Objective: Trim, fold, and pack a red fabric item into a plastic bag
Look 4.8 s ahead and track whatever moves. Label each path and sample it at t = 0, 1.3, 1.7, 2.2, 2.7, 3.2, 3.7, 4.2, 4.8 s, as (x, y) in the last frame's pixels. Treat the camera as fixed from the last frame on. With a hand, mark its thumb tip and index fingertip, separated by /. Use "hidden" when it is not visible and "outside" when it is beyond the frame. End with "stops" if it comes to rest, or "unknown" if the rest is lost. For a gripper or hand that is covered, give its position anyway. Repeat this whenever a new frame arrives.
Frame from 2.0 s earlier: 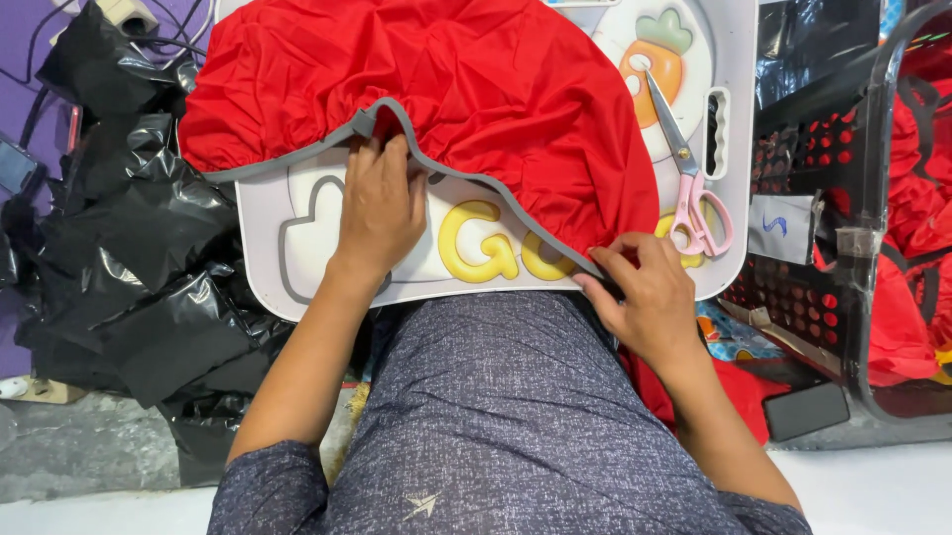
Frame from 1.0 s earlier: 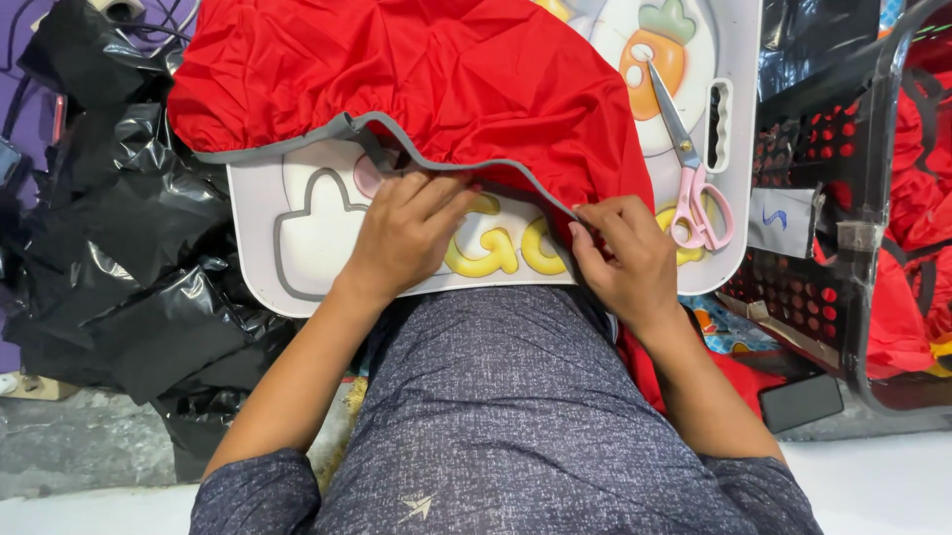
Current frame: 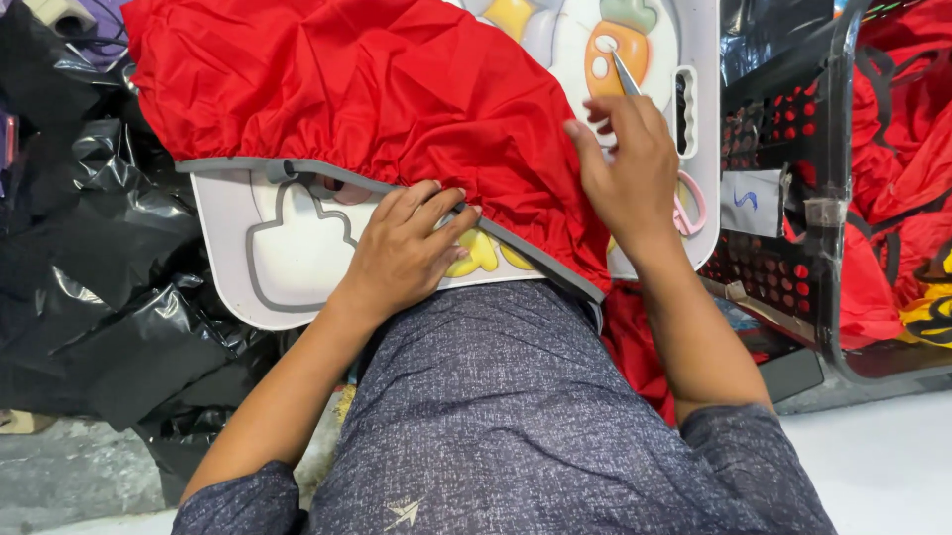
red fabric cover with gray elastic trim: (394, 97) (397, 92) (404, 100) (394, 99) (394, 94) (398, 88) (410, 82) (443, 105) (451, 107)
left hand: (470, 246)/(475, 215) (487, 266)/(498, 217) (505, 280)/(526, 221) (508, 273)/(524, 213) (420, 176)/(440, 170) (429, 179)/(436, 178) (404, 151)/(422, 136) outside outside
right hand: (560, 133)/(579, 117) (613, 193)/(631, 146) (607, 94)/(625, 65) (526, 35)/(546, 27) (540, 33)/(547, 20) (542, 17)/(551, 12) (449, 165)/(446, 140) (462, 210)/(450, 206) (452, 209)/(435, 199)

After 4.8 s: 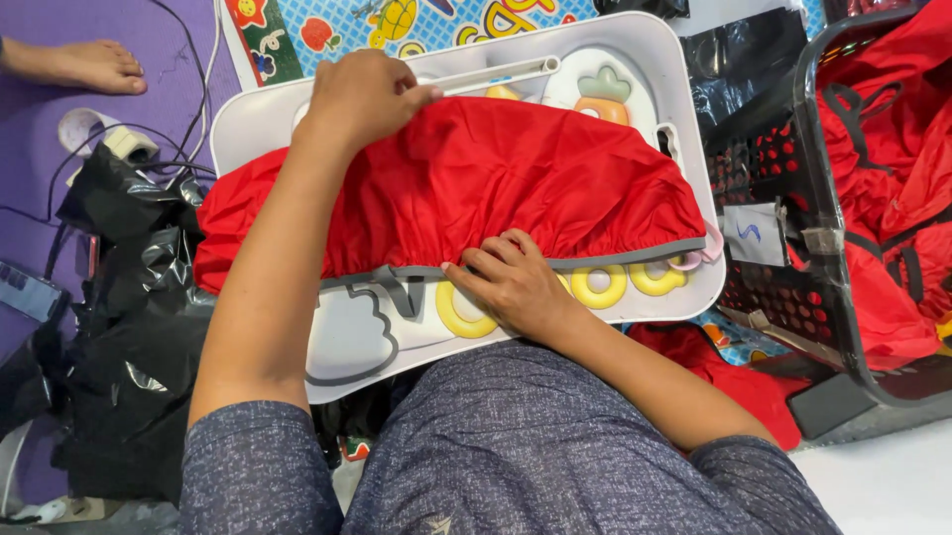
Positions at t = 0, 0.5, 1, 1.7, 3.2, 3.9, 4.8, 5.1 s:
red fabric cover with gray elastic trim: (454, 186) (456, 182) (459, 190) (422, 176) (427, 159) (423, 158) (416, 183) (425, 179)
left hand: (437, 89)/(408, 97) (448, 97)/(428, 87) (513, 124)/(494, 100) (321, 102)/(295, 113) (178, 320)/(195, 319) (231, 336)/(202, 332) (256, 235)/(218, 212) (304, 168)/(290, 174)
right hand: (463, 275)/(447, 268) (462, 267)/(442, 261) (466, 268)/(446, 259) (461, 256)/(452, 250) (444, 220)/(444, 220) (446, 211)/(446, 213) (421, 296)/(394, 291) (424, 306)/(402, 293)

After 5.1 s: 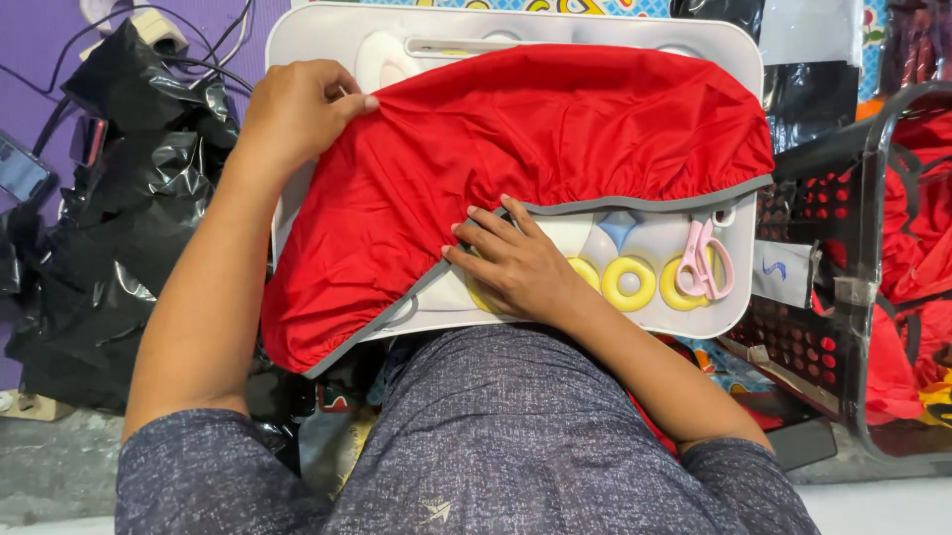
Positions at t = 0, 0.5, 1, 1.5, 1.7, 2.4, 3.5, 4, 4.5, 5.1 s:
red fabric cover with gray elastic trim: (498, 141) (507, 139) (508, 130) (511, 122) (513, 131) (516, 133) (519, 126) (521, 128) (514, 144) (462, 178)
left hand: (374, 99)/(356, 102) (479, 62)/(467, 56) (482, 41)/(482, 37) (496, 28)/(491, 36) (528, 37)/(505, 40) (496, 237)/(509, 177) (616, 183)/(639, 148) (650, 172)/(680, 116) (352, 150)/(318, 138) (304, 333)/(291, 321)
right hand: (468, 270)/(448, 251) (468, 276)/(450, 260) (470, 280)/(452, 259) (476, 274)/(467, 248) (476, 274)/(466, 251) (592, 204)/(588, 187) (749, 95)/(761, 98) (716, 113)/(747, 100) (562, 209)/(554, 193) (461, 277)/(446, 269)

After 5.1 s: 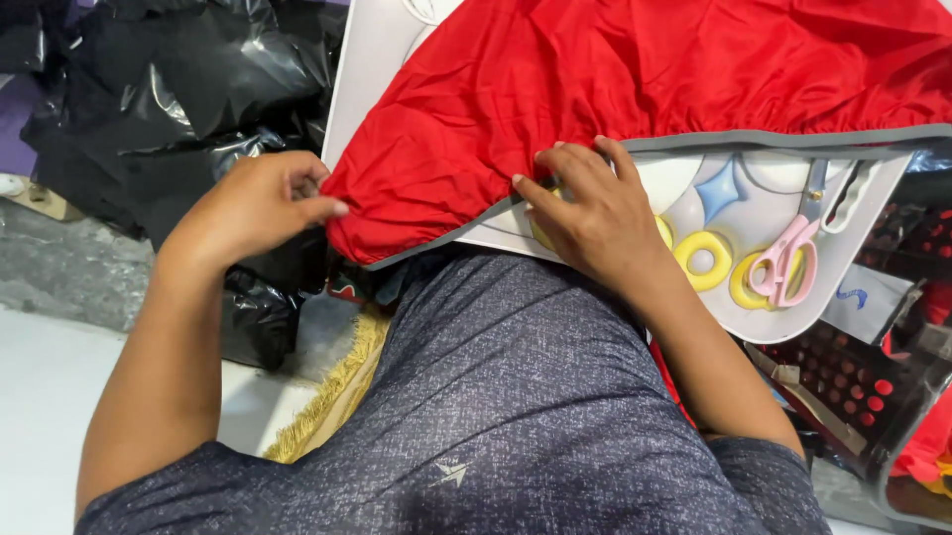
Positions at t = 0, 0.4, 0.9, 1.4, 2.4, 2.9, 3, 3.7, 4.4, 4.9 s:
red fabric cover with gray elastic trim: (573, 82) (559, 79) (584, 75) (612, 70) (607, 66) (629, 60) (641, 61) (633, 34) (607, 44) (600, 38)
left hand: (341, 208)/(328, 191) (342, 221)/(302, 131) (319, 154)/(303, 139) (339, 177)/(312, 141) (304, 205)/(308, 185) (386, 20)/outside (448, 37)/outside (559, 163)/(591, 80) (361, 137)/(317, 168) (326, 234)/(319, 225)
right hand: (533, 199)/(520, 184) (532, 163)/(523, 153) (534, 160)/(540, 157) (551, 146)/(555, 156) (519, 189)/(505, 177) (532, 201)/(519, 195) (532, 198)/(520, 192) (730, 86)/(755, 28) (562, 165)/(559, 122) (564, 159)/(558, 115)

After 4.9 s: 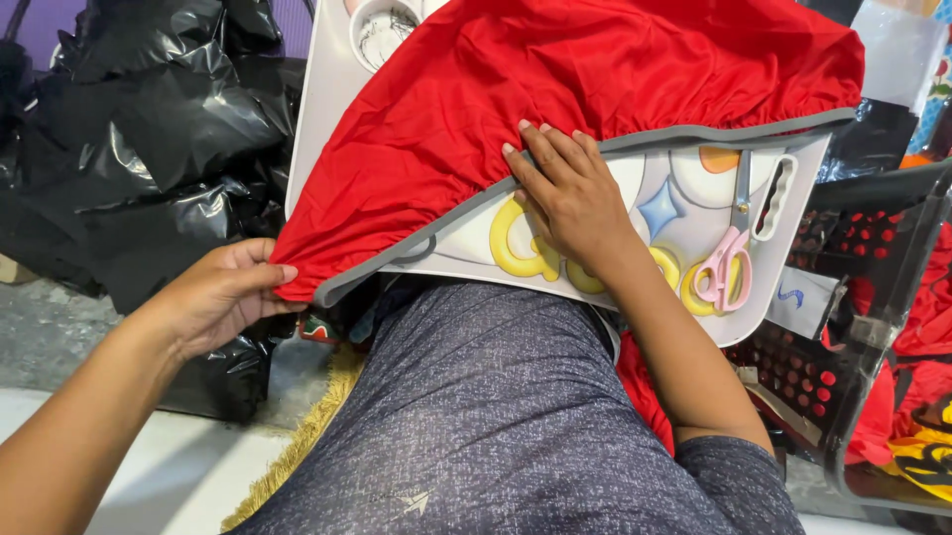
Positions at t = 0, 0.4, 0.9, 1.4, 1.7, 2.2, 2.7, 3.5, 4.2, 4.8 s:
red fabric cover with gray elastic trim: (535, 82) (533, 81) (543, 77) (571, 124) (562, 129) (633, 108) (637, 96) (554, 119) (533, 128) (535, 122)
left hand: (293, 275)/(286, 267) (317, 278)/(312, 253) (303, 279)/(329, 249) (262, 138)/(299, 99) (356, 101)/(390, 116) (501, 40)/(503, 22) (582, 87)/(594, 17) (568, 243)/(601, 157) (550, 218)/(564, 140) (515, 210)/(514, 96)
right hand: (515, 189)/(505, 150) (505, 195)/(501, 145) (391, 319)/(377, 254) (400, 295)/(371, 221) (628, 151)/(671, 112) (839, 79)/(833, 89) (780, 97)/(818, 72) (657, 147)/(677, 95) (576, 167)/(592, 104) (601, 161)/(622, 95)

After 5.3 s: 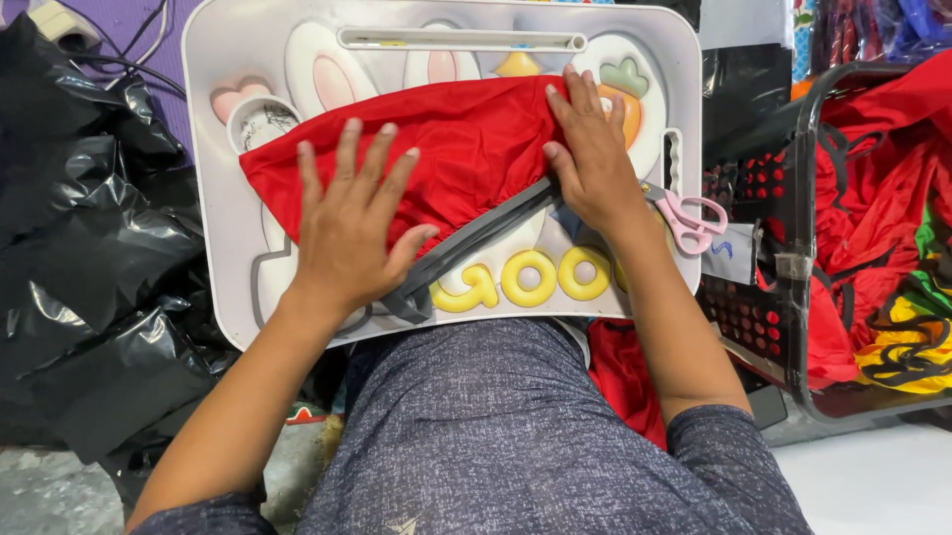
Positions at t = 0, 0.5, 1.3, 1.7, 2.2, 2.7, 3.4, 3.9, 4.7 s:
red fabric cover with gray elastic trim: (416, 171) (416, 176) (419, 166) (416, 166) (412, 170) (397, 186) (399, 206) stops
left hand: (440, 230)/(417, 150) (497, 237)/(498, 157) (511, 233)/(522, 163) (532, 227)/(542, 161) (529, 219)/(534, 164) (473, 217)/(493, 150) (443, 128)/(453, 106) (459, 141)/(463, 100) (471, 181)/(470, 118)
right hand: (552, 142)/(551, 88) (582, 130)/(597, 90) (581, 124)/(585, 114) (564, 140)/(611, 88) (549, 151)/(591, 105) (491, 199)/(483, 171) (469, 215)/(444, 199) (479, 232)/(447, 203) (480, 260)/(451, 210)

